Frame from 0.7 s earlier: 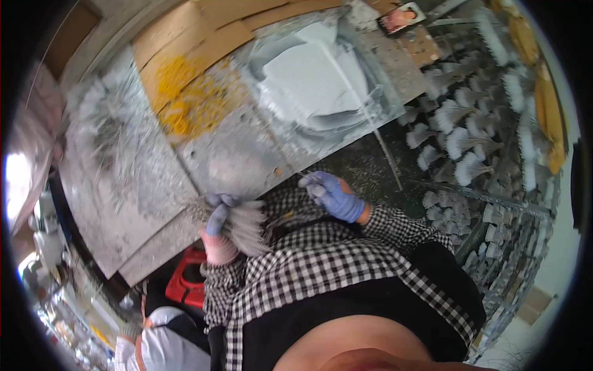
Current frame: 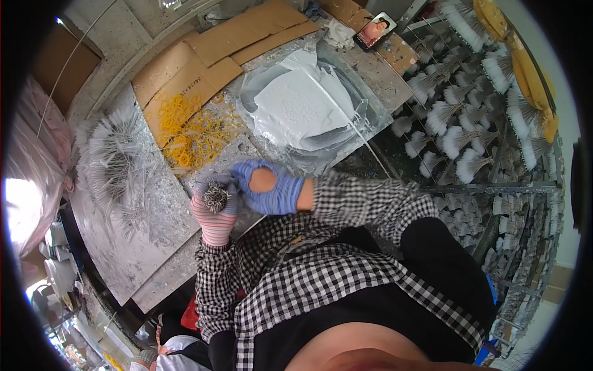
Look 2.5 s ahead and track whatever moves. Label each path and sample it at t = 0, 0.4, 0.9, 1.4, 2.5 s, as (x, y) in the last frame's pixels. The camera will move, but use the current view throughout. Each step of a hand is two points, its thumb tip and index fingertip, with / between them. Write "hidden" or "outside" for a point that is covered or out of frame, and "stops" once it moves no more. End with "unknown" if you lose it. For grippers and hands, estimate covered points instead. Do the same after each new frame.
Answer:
bundle of gray wire stems with white tips: (216, 198) (207, 203) (193, 212) (227, 213) (262, 222)
left hand: (231, 185)/(227, 179) (234, 179)/(226, 169) (198, 198)/(195, 179) (253, 227)/(235, 192) (277, 241)/(271, 234)
right hand: (246, 190)/(238, 177) (204, 235)/(177, 215) (226, 246)/(175, 182) (240, 224)/(215, 186) (273, 246)/(264, 226)

